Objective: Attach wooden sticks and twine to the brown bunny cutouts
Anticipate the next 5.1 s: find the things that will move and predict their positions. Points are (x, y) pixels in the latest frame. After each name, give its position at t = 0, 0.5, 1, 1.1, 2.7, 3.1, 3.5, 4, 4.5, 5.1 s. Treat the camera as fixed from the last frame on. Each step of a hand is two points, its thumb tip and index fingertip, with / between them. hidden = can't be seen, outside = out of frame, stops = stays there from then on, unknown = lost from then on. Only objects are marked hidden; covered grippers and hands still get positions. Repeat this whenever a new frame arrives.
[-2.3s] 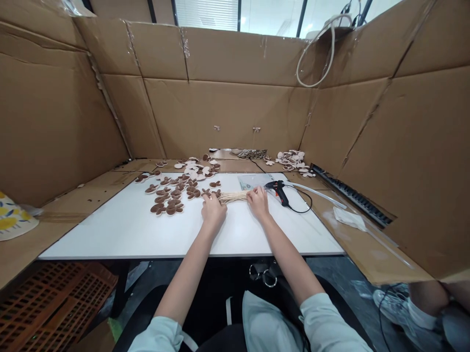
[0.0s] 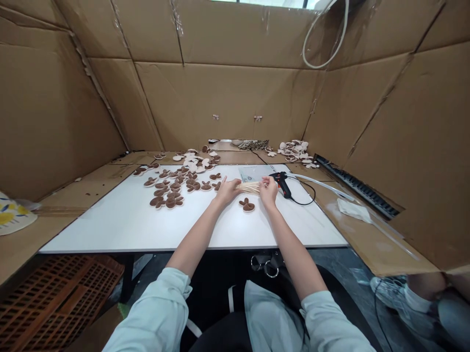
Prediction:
piece of cream twine: (253, 184) (261, 179) (248, 181) (250, 182) (241, 186) (240, 181) (243, 183) (244, 181) (245, 187) (247, 188)
left hand: (242, 190)/(243, 183) (239, 186)/(240, 175) (241, 185)/(244, 185) (246, 184)/(248, 185) (248, 187)/(245, 187) (241, 177)/(241, 175) (244, 180)/(243, 179) (247, 183)/(248, 181) (249, 187)/(250, 185) (248, 188)/(250, 186)
right hand: (261, 183)/(260, 179) (270, 178)/(271, 175) (253, 180)/(257, 177) (253, 180)/(258, 178) (241, 188)/(244, 176) unknown

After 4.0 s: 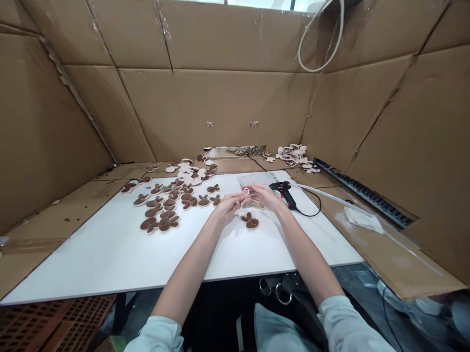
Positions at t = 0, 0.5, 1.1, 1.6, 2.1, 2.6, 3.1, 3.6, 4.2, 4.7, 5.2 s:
piece of cream twine: (245, 195) (248, 202) (249, 204) (244, 201) (245, 201) (246, 200) (243, 201) (244, 201) (245, 199) (246, 197) (245, 204)
left hand: (249, 196)/(249, 194) (251, 201)/(253, 199) (250, 202)/(252, 200) (240, 191)/(241, 191) (245, 193)/(246, 194) (248, 195)/(246, 195) (250, 201)/(248, 203) (250, 201)/(248, 201) (251, 201)/(249, 201) (248, 200)/(249, 195) (246, 198)/(248, 194)
right hand: (250, 184)/(244, 187) (250, 193)/(243, 194) (250, 195)/(246, 193) (243, 205)/(243, 208) (241, 209)/(242, 213) (242, 211)/(242, 213) (244, 208)/(243, 211) (245, 209)/(244, 211) (244, 208)/(244, 211) (245, 207)/(246, 209) (246, 213)/(247, 215)

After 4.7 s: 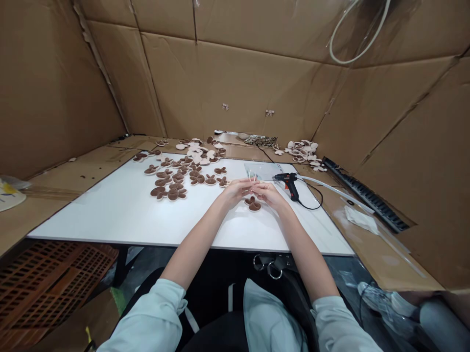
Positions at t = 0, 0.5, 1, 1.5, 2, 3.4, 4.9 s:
left hand: (255, 183)/(256, 180) (253, 181)/(255, 178) (251, 176)/(251, 174) (248, 175)/(247, 178) (244, 172)/(246, 174) (252, 176)/(255, 181) (256, 186)/(252, 174)
right hand: (251, 189)/(252, 192) (252, 195)/(252, 197) (248, 192)/(249, 196) (248, 191)/(250, 197) (248, 192)/(250, 197) (249, 187)/(247, 190) (258, 181)/(259, 179)

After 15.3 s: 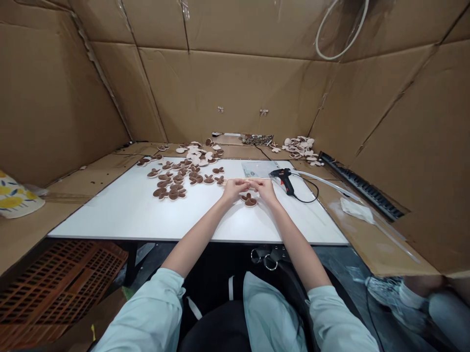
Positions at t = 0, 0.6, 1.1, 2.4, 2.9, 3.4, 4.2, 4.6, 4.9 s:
right hand: (249, 182)/(245, 180) (248, 183)/(244, 181) (249, 185)/(245, 183) (257, 180)/(254, 173) (257, 179)/(254, 174) (250, 182)/(250, 180) stops

